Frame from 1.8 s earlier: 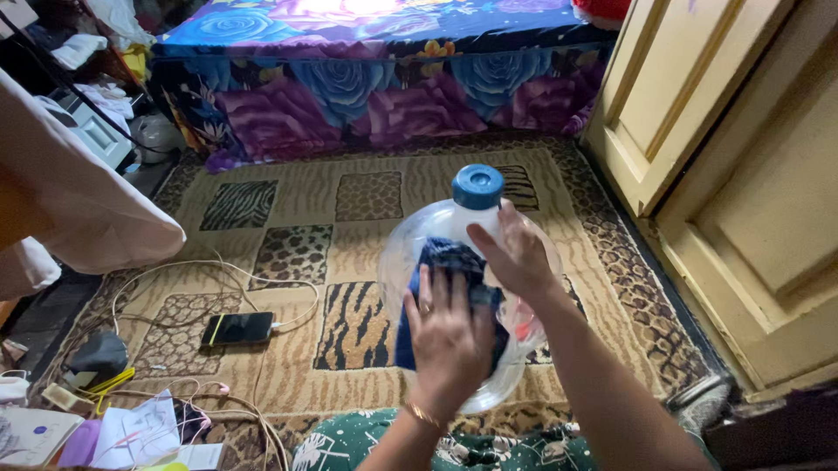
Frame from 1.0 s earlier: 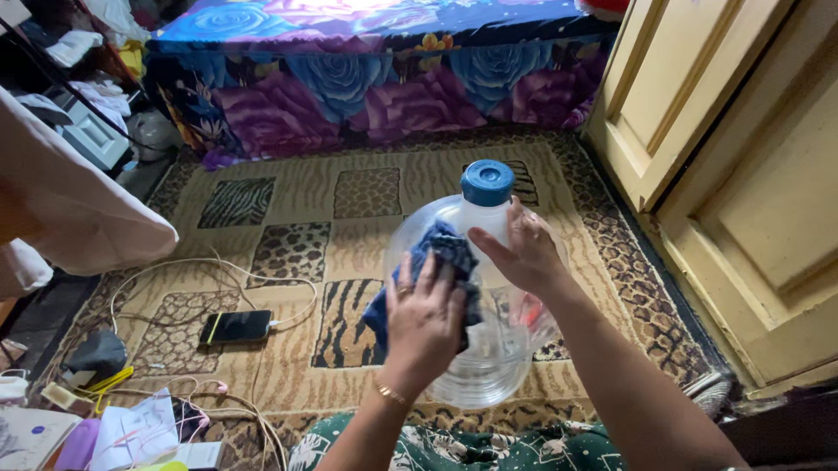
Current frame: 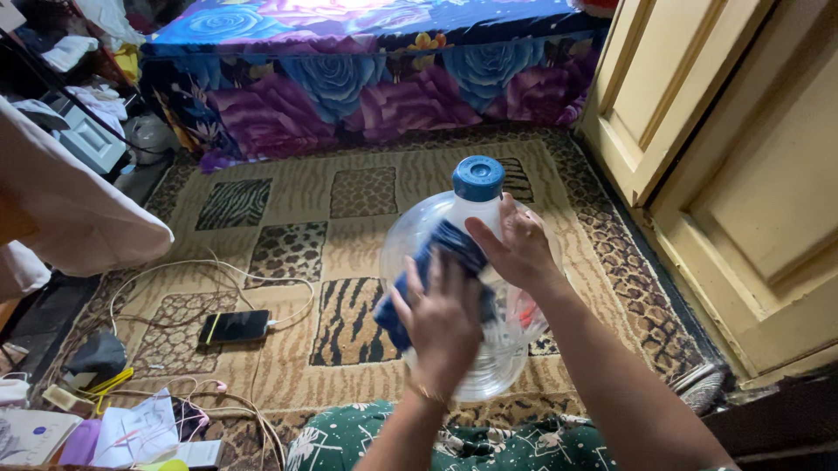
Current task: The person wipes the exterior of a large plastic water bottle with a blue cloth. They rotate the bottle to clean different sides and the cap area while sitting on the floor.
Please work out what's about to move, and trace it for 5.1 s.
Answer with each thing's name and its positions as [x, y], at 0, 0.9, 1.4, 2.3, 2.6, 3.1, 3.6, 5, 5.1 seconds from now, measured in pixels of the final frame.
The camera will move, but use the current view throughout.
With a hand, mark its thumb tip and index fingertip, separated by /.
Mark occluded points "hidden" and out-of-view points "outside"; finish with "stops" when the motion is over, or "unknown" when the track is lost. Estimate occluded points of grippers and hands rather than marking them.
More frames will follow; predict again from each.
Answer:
large clear water bottle with blue cap: [469, 280] [475, 278] [472, 274] [473, 275] [468, 284] [472, 273] [476, 269] [488, 253] [486, 253]
blue cloth: [435, 283] [410, 244] [427, 280] [406, 261] [475, 298] [496, 293] [461, 194] [538, 202] [546, 208]
left hand: [470, 286]/[451, 256] [435, 235]/[427, 215] [461, 301]/[447, 267] [423, 282]/[427, 261] [524, 314]/[506, 272] [439, 241]/[425, 221] [469, 268]/[425, 228] [477, 240]/[438, 201] [476, 238]/[435, 201]
right hand: [470, 222]/[492, 201] [470, 224]/[492, 203] [470, 220]/[488, 197] [473, 218]/[497, 194] [505, 206]/[495, 189] [468, 308]/[494, 259] [450, 169]/[432, 187] [519, 171]/[509, 171] [550, 185]/[544, 180]

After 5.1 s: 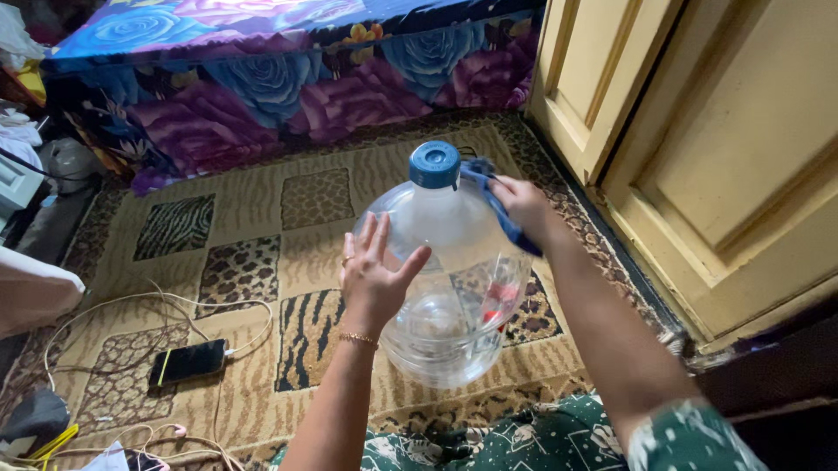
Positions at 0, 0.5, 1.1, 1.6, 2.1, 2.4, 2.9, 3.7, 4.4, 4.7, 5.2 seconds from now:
large clear water bottle with blue cap: [441, 267] [440, 279] [435, 277] [435, 278] [436, 279] [439, 275] [437, 280] [435, 279] [436, 288] [435, 283] [441, 277]
blue cloth: [501, 209] [490, 284] [468, 304] [491, 209] [467, 315] [490, 223] [504, 221] [493, 207] [422, 298] [421, 287] [395, 200]
left hand: [428, 254]/[384, 217] [401, 260]/[385, 231] [399, 261]/[376, 233] [407, 264]/[378, 235] [405, 270]/[376, 237] [412, 265]/[379, 236] [415, 265]/[376, 236] [414, 261]/[376, 239] [397, 298]/[369, 255] [444, 304]/[405, 264] [392, 189]/[394, 186]
right hand: [503, 186]/[498, 181] [475, 282]/[485, 248] [454, 325]/[454, 287] [469, 182]/[460, 185] [466, 347]/[462, 318] [463, 192]/[453, 184] [501, 207]/[488, 196] [484, 188]/[479, 187] [419, 294]/[405, 265] [433, 229]/[456, 185] [437, 243]/[472, 193]

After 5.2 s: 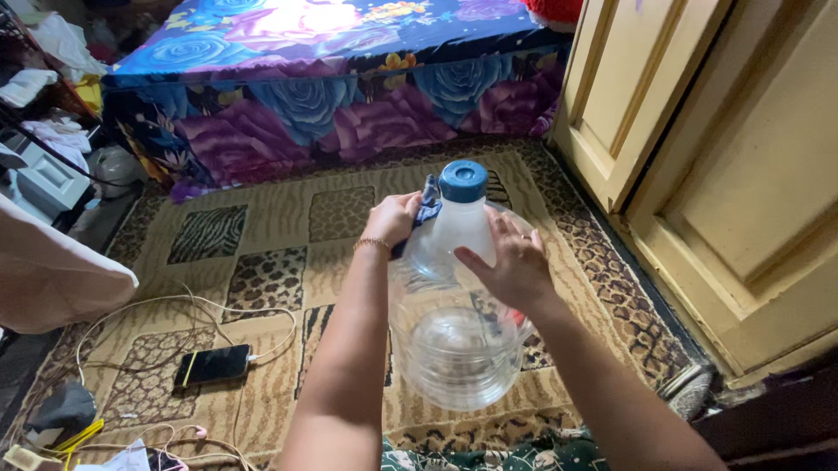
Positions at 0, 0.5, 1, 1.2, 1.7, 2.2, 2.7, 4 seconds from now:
large clear water bottle with blue cap: [462, 288] [483, 299] [490, 298] [494, 296] [509, 306] [497, 298] [510, 305] [514, 299]
blue cloth: [416, 213] [448, 274] [423, 236] [420, 273] [461, 244] [460, 307] [448, 237] [457, 324]
left hand: [415, 202]/[416, 201] [463, 284]/[451, 254] [428, 219]/[435, 213] [429, 277]/[419, 250] [480, 229]/[482, 215] [480, 313]/[467, 278] [451, 224]/[453, 214] [468, 331]/[452, 290]
right hand: [460, 255]/[494, 209] [484, 260]/[491, 220] [488, 263]/[495, 228] [490, 264]/[499, 215] [503, 264]/[522, 234] [482, 253]/[506, 217] [491, 257]/[534, 225] [494, 253]/[540, 226]

